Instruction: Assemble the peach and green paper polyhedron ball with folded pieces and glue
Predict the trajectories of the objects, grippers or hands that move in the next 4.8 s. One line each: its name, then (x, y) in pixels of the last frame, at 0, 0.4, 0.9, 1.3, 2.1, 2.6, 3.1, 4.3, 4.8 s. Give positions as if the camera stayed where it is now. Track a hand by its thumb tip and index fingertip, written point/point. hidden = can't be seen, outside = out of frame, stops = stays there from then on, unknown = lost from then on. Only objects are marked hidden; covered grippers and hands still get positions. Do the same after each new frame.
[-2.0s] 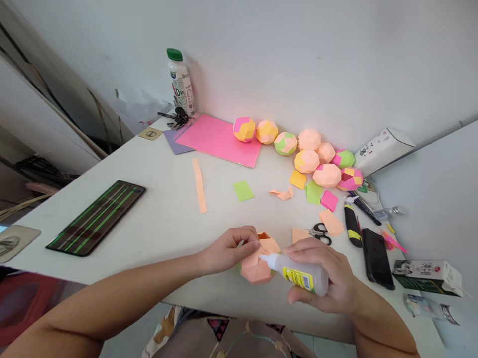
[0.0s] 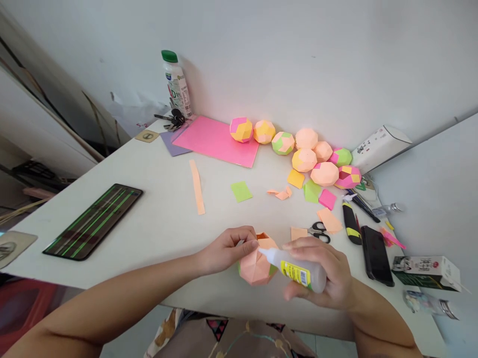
peach and green paper ball with opening: (258, 262) (257, 262) (257, 262) (256, 262) (260, 265) (259, 267) (254, 274) (253, 280) (253, 280)
glue bottle with yellow label: (296, 271) (296, 271) (294, 271) (296, 269) (294, 208) stops
left hand: (260, 242)/(251, 256) (261, 241)/(252, 255) (261, 242)/(250, 255) (261, 241)/(251, 255) (256, 244)/(253, 259) (259, 248)/(253, 261) (261, 254)/(254, 268) (253, 266)/(241, 272) (255, 266)/(241, 275)
right hand: (285, 303)/(288, 258) (285, 299)/(289, 255) (286, 295)/(290, 256) (287, 289)/(292, 253) (293, 213)/(300, 218) (274, 240)/(269, 235) (266, 273)/(265, 265) (263, 280)/(271, 273) (263, 282)/(268, 275)

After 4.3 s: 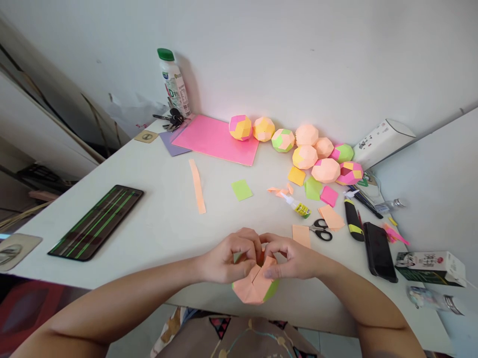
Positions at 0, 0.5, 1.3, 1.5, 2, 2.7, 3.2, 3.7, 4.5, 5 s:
peach and green paper ball with opening: (255, 277) (254, 278) (254, 278) (255, 274) (259, 264) (259, 262) (260, 262) (260, 260) (260, 244) (260, 234)
left hand: (254, 264)/(243, 270) (256, 264)/(243, 273) (256, 264)/(248, 274) (256, 263)/(252, 275) (256, 261)/(261, 273) (255, 258)/(259, 266) (259, 259)/(258, 272) (258, 251)/(263, 260) (254, 223)/(259, 217) (248, 214)/(265, 218)
right hand: (264, 278)/(272, 271) (265, 279)/(270, 273) (265, 281)/(266, 273) (266, 278)/(265, 273) (267, 274)/(267, 276) (267, 269)/(275, 269) (264, 269)/(273, 270) (265, 264)/(269, 264) (264, 247)/(268, 250) (269, 241)/(273, 247)

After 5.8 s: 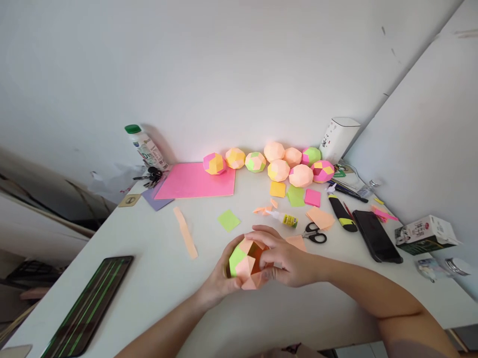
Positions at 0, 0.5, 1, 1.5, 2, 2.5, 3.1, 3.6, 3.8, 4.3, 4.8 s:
peach and green paper ball with opening: (249, 264) (258, 273) (254, 268) (251, 261) (250, 263) (252, 265) (254, 267) stops
glue bottle with yellow label: (285, 219) (285, 219) (285, 219) (285, 219) (283, 216) (282, 216) (275, 231) (271, 236) (270, 236) (292, 243) (281, 264)
small folded peach paper scrap: (261, 210) (261, 210) (261, 210) (261, 210) (261, 210) (261, 210) (246, 228) (244, 233) (243, 232) (247, 239) (247, 239)
left hand: (239, 277)/(248, 236) (239, 279)/(250, 239) (241, 276)/(247, 236) (252, 286)/(244, 238) (259, 284)/(245, 238) (260, 290)/(247, 241) (243, 283)/(247, 243) (240, 283)/(245, 241) (237, 280)/(242, 240) (259, 313)/(251, 240) (262, 296)/(248, 242)
right hand: (259, 277)/(267, 279) (258, 262)/(267, 271) (262, 238)/(257, 250) (266, 252)/(258, 254) (286, 221)/(281, 215) (289, 223)/(280, 214) (283, 236)/(267, 226) (278, 240)/(263, 231) (278, 239)/(263, 230) (287, 259)/(291, 234) (271, 283)/(278, 262)

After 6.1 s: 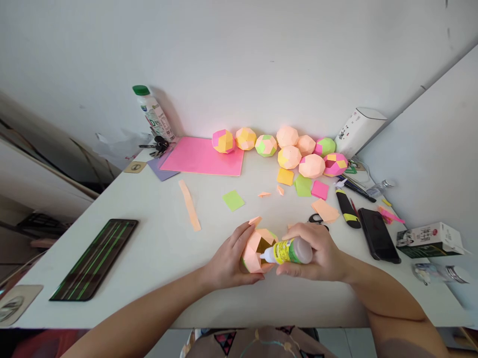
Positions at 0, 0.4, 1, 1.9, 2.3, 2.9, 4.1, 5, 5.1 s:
glue bottle with yellow label: (288, 252) (288, 251) (287, 251) (287, 248) (287, 246) (287, 248) (286, 242) (287, 245) (289, 242)
right hand: (278, 274)/(288, 250) (278, 276)/(287, 249) (278, 276)/(288, 249) (278, 272)/(288, 246) (277, 271)/(287, 245) (275, 267)/(293, 248) (276, 253)/(295, 241) (275, 259)/(295, 245) (277, 255)/(296, 243)

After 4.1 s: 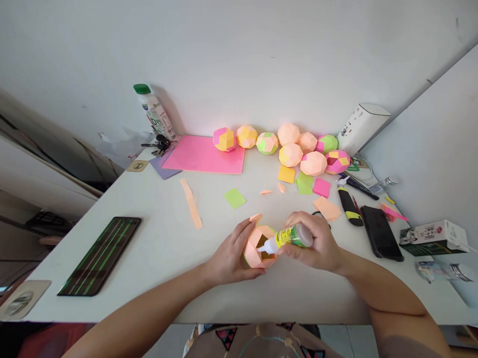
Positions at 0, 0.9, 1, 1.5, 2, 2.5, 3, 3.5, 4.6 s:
peach and green paper ball with opening: (261, 248) (261, 247) (261, 247) (261, 248) (261, 247) (261, 247) (261, 247) (261, 247) (263, 258)
glue bottle with yellow label: (288, 239) (288, 242) (290, 238) (286, 241) (289, 236) (287, 239) (288, 236) (286, 241) (280, 205)
left hand: (265, 271)/(259, 220) (264, 270)/(258, 220) (264, 270)/(258, 219) (265, 272)/(259, 221) (265, 270)/(259, 220) (265, 271)/(259, 220) (265, 270)/(259, 220) (265, 271)/(258, 220) (258, 292)/(260, 226)
right hand: (277, 250)/(296, 238) (276, 256)/(296, 242) (278, 252)/(297, 240) (274, 252)/(295, 241) (277, 249)/(297, 237) (275, 250)/(294, 238) (278, 248)/(297, 237) (276, 253)/(294, 241) (280, 209)/(284, 210)

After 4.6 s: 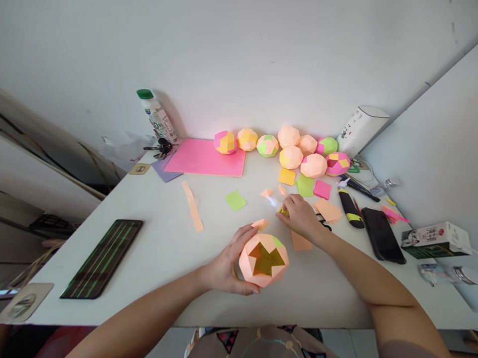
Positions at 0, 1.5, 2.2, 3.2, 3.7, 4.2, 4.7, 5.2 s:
peach and green paper ball with opening: (264, 261) (266, 260) (264, 260) (262, 255) stops
glue bottle with yellow label: (280, 207) (281, 201) (280, 197) (265, 203) stops
right hand: (280, 212)/(285, 212) (275, 217)/(275, 214) (281, 205)/(284, 187) (257, 210)/(261, 200) stops

